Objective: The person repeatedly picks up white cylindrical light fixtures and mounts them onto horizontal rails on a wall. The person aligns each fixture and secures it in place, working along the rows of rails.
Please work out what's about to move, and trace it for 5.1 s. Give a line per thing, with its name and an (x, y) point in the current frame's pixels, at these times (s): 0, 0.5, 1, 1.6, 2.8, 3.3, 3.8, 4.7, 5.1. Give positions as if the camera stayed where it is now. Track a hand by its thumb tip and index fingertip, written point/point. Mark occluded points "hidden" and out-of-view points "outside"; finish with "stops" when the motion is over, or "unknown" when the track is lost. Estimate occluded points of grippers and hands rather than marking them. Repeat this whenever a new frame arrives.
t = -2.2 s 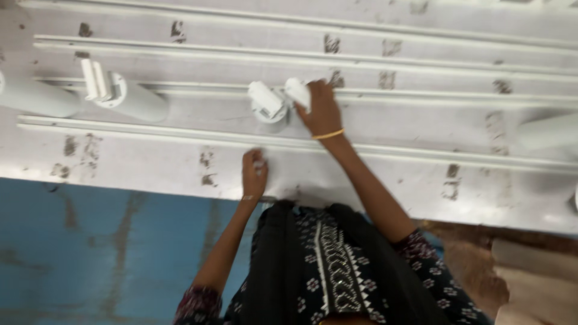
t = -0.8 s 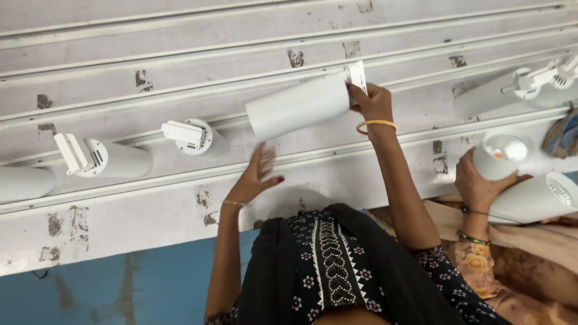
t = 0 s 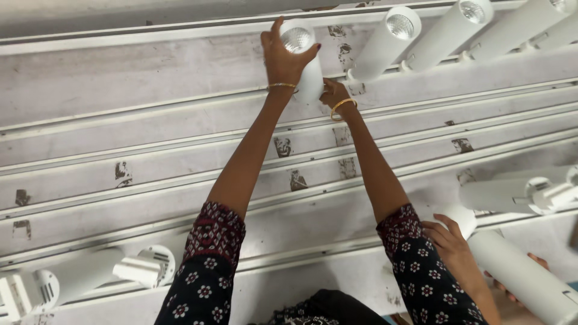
white cylindrical light fixture: (303, 60) (319, 50) (323, 52) (335, 51) (335, 72) (329, 67) stops
left hand: (322, 42)/(283, 7) (346, 30)/outside (343, 33)/outside (354, 53)/(324, 11) unknown
right hand: (312, 94)/(310, 71) (310, 86)/(316, 66) (339, 76)/(332, 61) (307, 75)/(334, 43) (314, 91)/(327, 66) (313, 86)/(319, 63) (313, 85)/(325, 63) (315, 82)/(330, 77) (299, 191)/(295, 190)

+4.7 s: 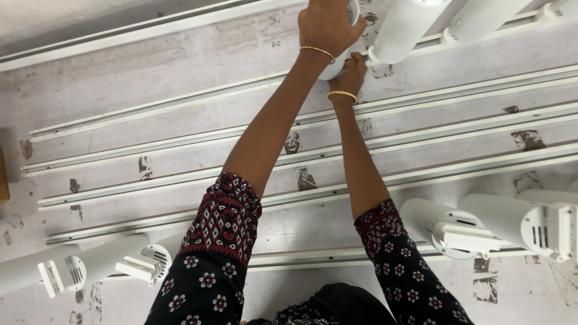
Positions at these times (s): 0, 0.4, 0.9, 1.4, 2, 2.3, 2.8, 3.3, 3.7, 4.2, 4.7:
white cylindrical light fixture: (156, 259) (156, 259) (156, 259) (156, 259) (156, 259) (156, 259) (159, 269) (220, 215) (221, 198) (248, 107) (259, 74)
left hand: (369, 13)/outside (358, 19)/outside (340, 36)/outside (324, 216)/(319, 198) outside (198, 300)/(192, 296) (227, 286)/(229, 276) (189, 294)/(151, 246) (183, 261)/(164, 185) (234, 118)/(230, 90) (264, 47)/(253, 41)
right hand: (324, 64)/(341, 58) (306, 189)/(304, 187) (371, 273)/(375, 271) (368, 272)/(383, 271) (331, 314)/(328, 312) (246, 296)/(249, 287) (159, 265)/(164, 238) (259, 210)/(255, 208) (272, 159)/(266, 167) (294, 90)/(275, 110) (325, 142)/(317, 146)

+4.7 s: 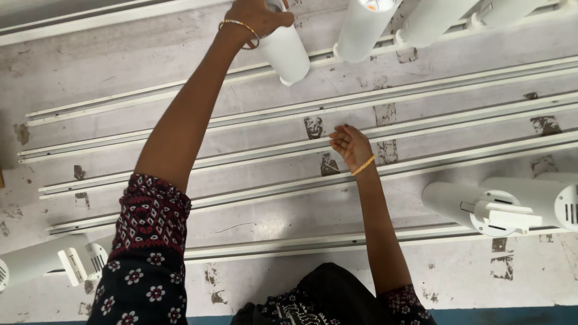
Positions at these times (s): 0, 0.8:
white cylindrical light fixture: (284, 50) (275, 38)
left hand: (294, 20)/(280, 14) (299, 36)/(280, 32)
right hand: (346, 124)/(337, 127) (333, 155)/(327, 156)

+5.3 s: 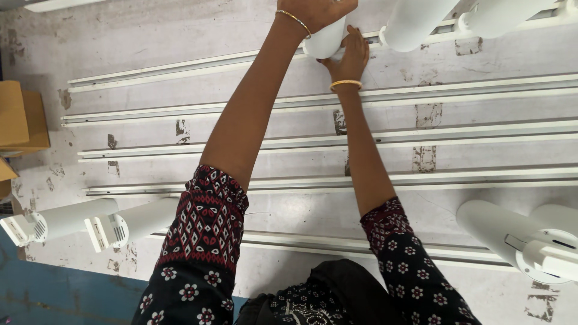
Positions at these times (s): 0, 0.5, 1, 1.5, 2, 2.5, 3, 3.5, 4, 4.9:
white cylindrical light fixture: (325, 34) (328, 24) (317, 12) stops
white cylindrical light fixture: (135, 223) (135, 223) (135, 223) (135, 223) (135, 223) (141, 213) (181, 219) (137, 211) (174, 43) (232, 16)
right hand: (314, 51)/(344, 23) (320, 49)/(338, 38) (345, 230)/(350, 221) (331, 224)/(337, 215) (152, 268)/(151, 246) (110, 244)/(101, 228) (192, 228)/(194, 221) (229, 191)/(228, 185) (280, 110)/(277, 108) (265, 147)/(260, 147)

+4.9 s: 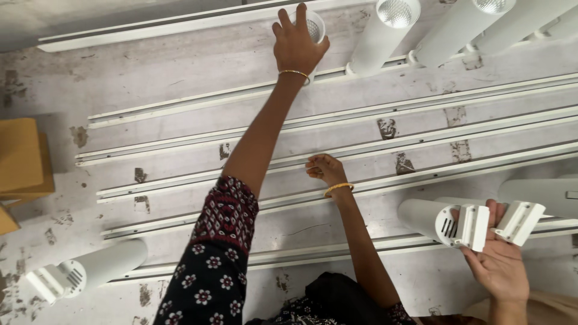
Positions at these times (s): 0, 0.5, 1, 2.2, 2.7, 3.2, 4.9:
white cylindrical light fixture: (310, 41) (308, 45) (314, 38) (316, 52) (316, 54) (322, 32) (298, 60)
left hand: (325, 37)/outside (322, 39)/(299, 4) (327, 36)/outside (332, 30)/(310, 36) unknown
right hand: (317, 158)/(311, 159) (315, 146)/(311, 145) (282, 58)/(320, 25) (294, 91)/(315, 44) (300, 87)/(305, 60) (305, 84)/(313, 63) (297, 88)/(310, 66)

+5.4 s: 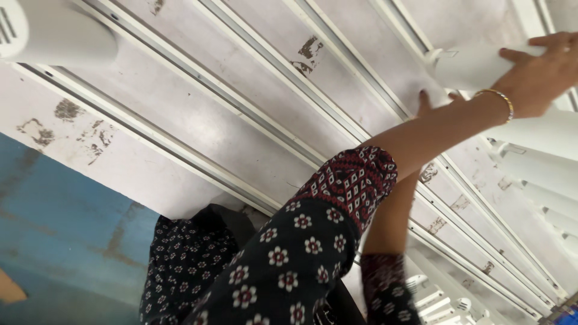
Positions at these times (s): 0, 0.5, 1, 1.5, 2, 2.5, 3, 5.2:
white cylindrical light fixture: (479, 68) (482, 89) stops
white cylindrical light fixture: (59, 36) (59, 36) (59, 36) (43, 10) (169, 177) (221, 194) (221, 206) hidden
left hand: (554, 72)/outside (432, 152)/(466, 126) (127, 92)/(39, 67) (94, 29)/outside (157, 162)/(218, 147) (195, 209)/(235, 197) (187, 256)/(251, 212) unknown
right hand: (407, 93)/(439, 87) (300, 200)/(322, 189) (273, 198)/(289, 188) (261, 185)/(274, 180) (232, 176)/(276, 147) (296, 178)/(285, 174) (232, 182)/(217, 167) (331, 145)/(329, 138)

